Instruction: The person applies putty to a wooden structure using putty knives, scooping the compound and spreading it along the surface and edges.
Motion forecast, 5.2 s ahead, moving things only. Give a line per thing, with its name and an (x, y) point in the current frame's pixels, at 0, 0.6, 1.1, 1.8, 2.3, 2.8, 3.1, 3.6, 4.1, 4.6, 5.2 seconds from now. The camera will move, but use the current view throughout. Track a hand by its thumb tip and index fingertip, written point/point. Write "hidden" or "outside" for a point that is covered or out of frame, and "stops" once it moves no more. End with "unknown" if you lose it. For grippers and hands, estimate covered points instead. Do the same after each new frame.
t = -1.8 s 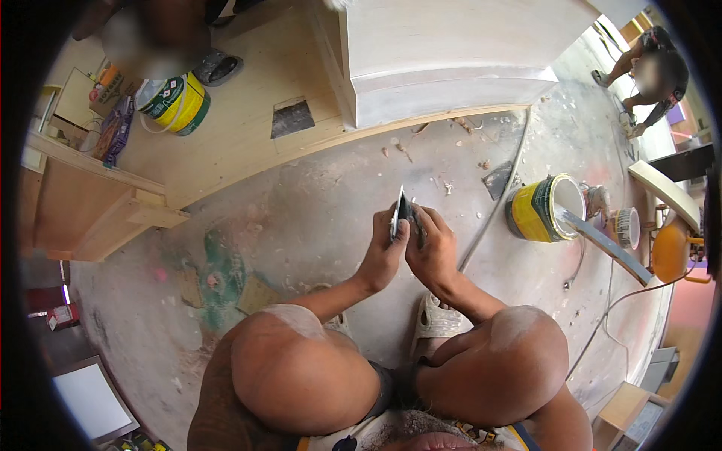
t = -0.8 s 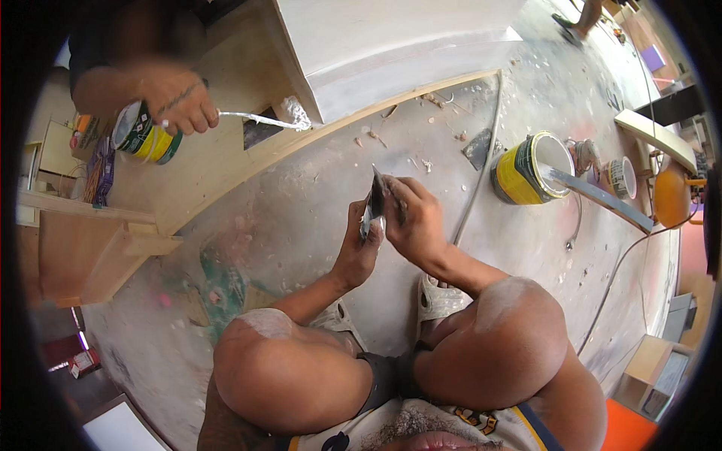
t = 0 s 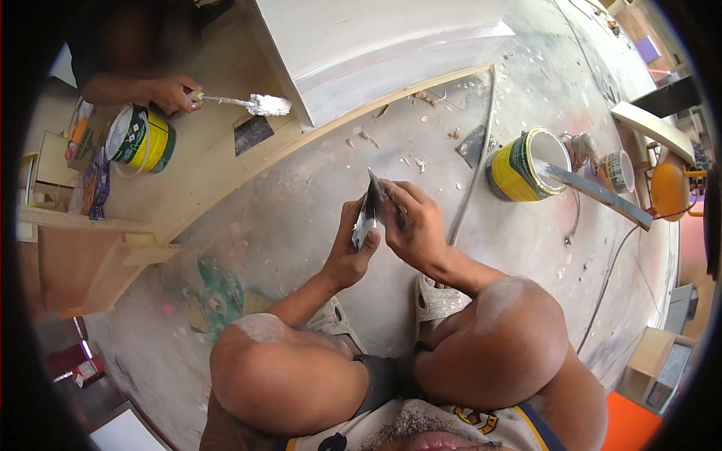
large dark metal putty scraper: (364, 219) (344, 218) (376, 233) (355, 212) (352, 208) (337, 213) (334, 212) (321, 213) (332, 210) (333, 210) (339, 207)
small metal putty scraper: (386, 197) (411, 178) (402, 213) (401, 247) (413, 186) (396, 205) (389, 205) (367, 208) (406, 184) (392, 205) (400, 201)
left hand: (376, 229)/(373, 202) (343, 202)/(360, 193) (369, 212)/(385, 212) (341, 191)/(356, 187) (332, 188)/(336, 183) (326, 197)/(323, 191) (324, 198)/(321, 197) (308, 196)/(301, 192) (326, 188)/(335, 181) (331, 189)/(331, 185) (326, 188)/(326, 187)
right hand: (389, 205)/(382, 182) (420, 163)/(411, 170) (395, 187)/(380, 206) (393, 212)/(385, 226) (424, 183)/(426, 171) (397, 214)/(407, 189) (395, 213)/(401, 187) (364, 222)/(361, 199) (412, 197)/(427, 175) (395, 213)/(407, 188) (392, 209)/(406, 183)

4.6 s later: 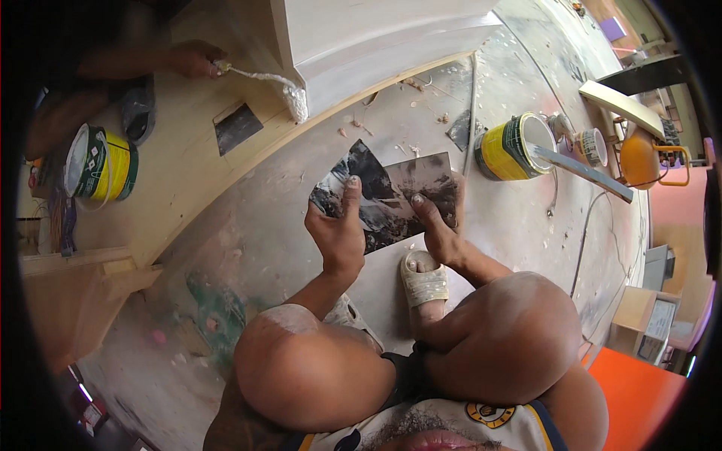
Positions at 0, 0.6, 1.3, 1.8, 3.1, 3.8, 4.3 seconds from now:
large dark metal putty scraper: (362, 200) (371, 196) (351, 202) (350, 217) (360, 213) (324, 196) (363, 220)
small metal putty scraper: (424, 191) (437, 187) (407, 208) (402, 202) (398, 177) (407, 201) (409, 169)
left hand: (360, 178)/(357, 173) (357, 177)/(352, 175) (350, 185)/(340, 184) (346, 197)/(341, 195) (355, 195)/(348, 188) (299, 184)/(297, 176) (347, 202)/(347, 211)
right hand: (429, 199)/(438, 173) (431, 196)/(441, 168) (408, 225)/(404, 207) (402, 209)/(387, 188) (397, 172)/(396, 176) (409, 205)/(404, 193) (413, 172)/(409, 165)

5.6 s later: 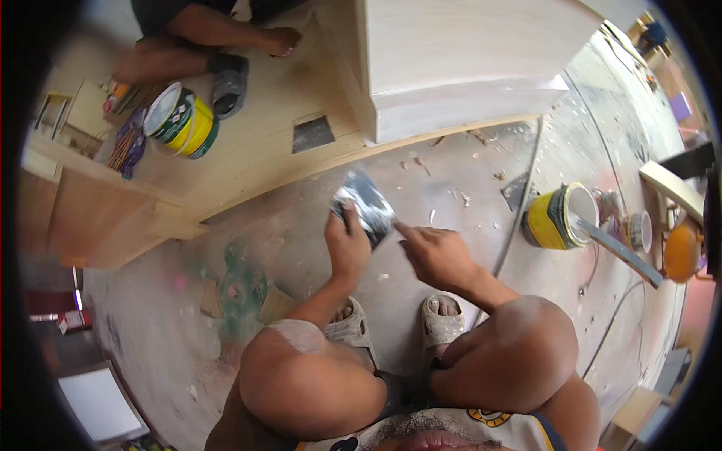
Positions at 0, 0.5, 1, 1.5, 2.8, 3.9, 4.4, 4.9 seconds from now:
large dark metal putty scraper: (364, 210) (368, 216) (491, 216) (512, 147) (520, 191) (478, 207) (431, 228) (431, 236)
small metal putty scraper: (403, 230) (493, 227) (539, 270) (542, 250) (541, 273) (532, 231) (460, 159) (475, 182)
left hand: (361, 203)/(363, 210) (354, 201)/(356, 214) (480, 214)/(473, 215) (477, 155)/(478, 147) (519, 173)/(508, 187) (461, 182)/(484, 184) (408, 204)/(435, 200) (408, 216)/(432, 208)
right hand: (412, 242)/(409, 222) (493, 221)/(496, 226) (548, 264)/(549, 269) (541, 238)/(540, 236) (551, 264)/(549, 262) (529, 227)/(527, 220) (466, 163)/(461, 154) (478, 184)/(476, 181)

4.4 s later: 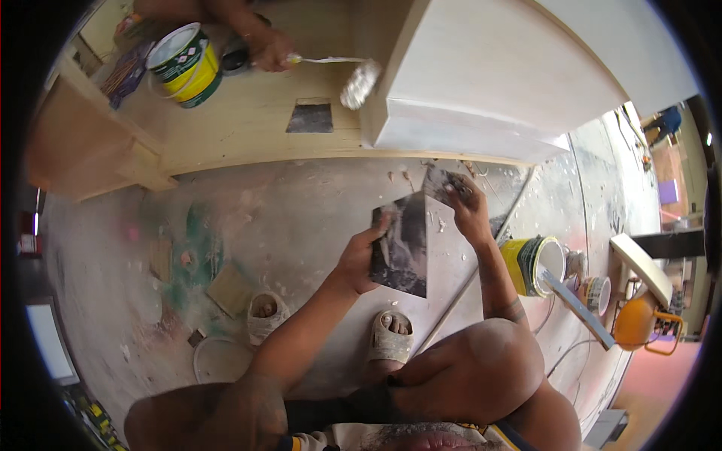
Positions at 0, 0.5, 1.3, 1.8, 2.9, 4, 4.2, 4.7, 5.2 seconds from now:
large dark metal putty scraper: (400, 245) (398, 252) (494, 254) (507, 250) (496, 267) (495, 264) (492, 263) (492, 265) (497, 268)
small metal putty scraper: (443, 185) (450, 210) (533, 339) (553, 322) (555, 296) (560, 305) (557, 312) (547, 305) (563, 302)
long flat dark stirring stick: (578, 309) (578, 309) (578, 309) (582, 300) (592, 273) (597, 283) (594, 288) (584, 280) (598, 280)
left hand: (384, 216)/(411, 218) (380, 227)/(406, 225) (487, 227)/(497, 235) (510, 223)/(522, 233) (500, 243)/(506, 248) (495, 238)/(500, 244) (496, 237)/(502, 243) (494, 244)/(499, 248) (497, 244)/(504, 251)
right hand: (448, 190)/(445, 180) (453, 213)/(452, 209) (547, 326)/(545, 320) (587, 298)/(580, 298) (586, 261)/(577, 271) (593, 271)/(585, 281) (587, 278)/(580, 287) (573, 272)/(565, 284) (592, 269)/(585, 280)

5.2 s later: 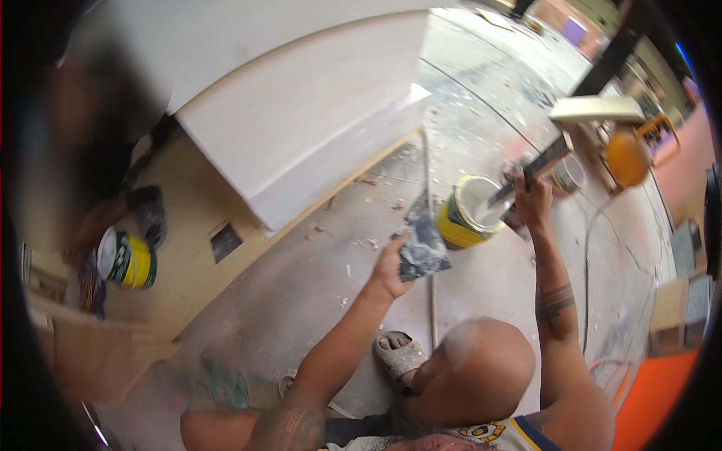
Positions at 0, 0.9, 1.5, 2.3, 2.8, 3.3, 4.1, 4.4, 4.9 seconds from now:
large dark metal putty scraper: (422, 248) (420, 244) (425, 247) (421, 249) (414, 249) (417, 249) (469, 209) stops
small metal putty scraper: (516, 220) (502, 234) (500, 227) (502, 241) (500, 228) (496, 224) (617, 177) (591, 197) (542, 213)
long flat dark stirring stick: (526, 177) (519, 190) (520, 188) (515, 198) (515, 183) (518, 179) (610, 127) (597, 138) (571, 156)
left hand: (406, 232)/(419, 230) (409, 226)/(424, 226) (411, 229)/(424, 226) (409, 229)/(419, 230) (401, 233)/(413, 232) (403, 233)/(414, 232) (457, 187)/(462, 200) (456, 185)/(466, 195) (458, 189)/(466, 202)
right hand: (516, 172)/(522, 184) (518, 183)/(516, 183) (508, 184)/(513, 199) (510, 188)/(513, 199) (509, 179)/(509, 190) (509, 173)/(511, 183) (638, 99)/(628, 118) (605, 116)/(599, 138) (551, 152)/(553, 168)

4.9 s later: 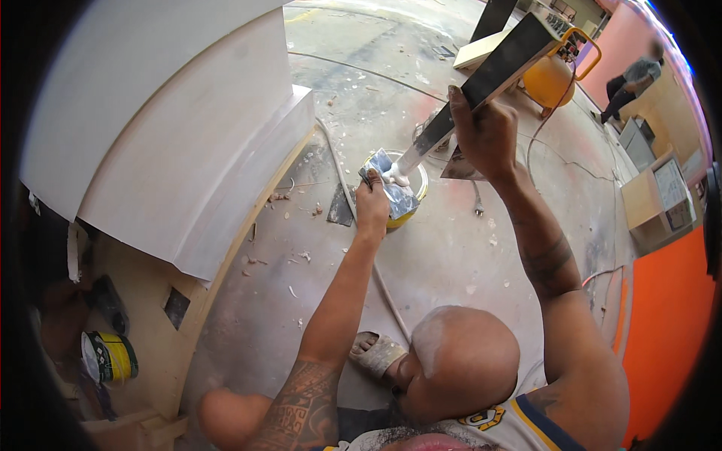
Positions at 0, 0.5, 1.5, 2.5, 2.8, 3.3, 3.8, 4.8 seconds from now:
large dark metal putty scraper: (390, 186) (393, 163) (400, 163) (237, 245) (217, 244) (201, 293) (202, 308) (215, 348)
small metal putty scraper: (464, 165) (458, 214) (419, 177) (302, 215) (338, 125) (287, 246) (269, 285) (250, 294)
long flat dark stirring stick: (474, 94) (453, 149) stops
left hand: (375, 169)/(391, 178) (391, 164)/(392, 166) (398, 172)/(414, 145) (206, 239)/(225, 220) (181, 231)/(206, 212) (163, 288)/(189, 266) (215, 328)/(190, 286) (189, 335)/(206, 315)
right hand: (451, 96)/(461, 113) (438, 172)/(446, 182) (432, 167)/(419, 162) (335, 218)/(299, 215) (355, 153)/(333, 124) (305, 238)/(298, 240) (264, 283)/(255, 283) (297, 310)/(238, 313)

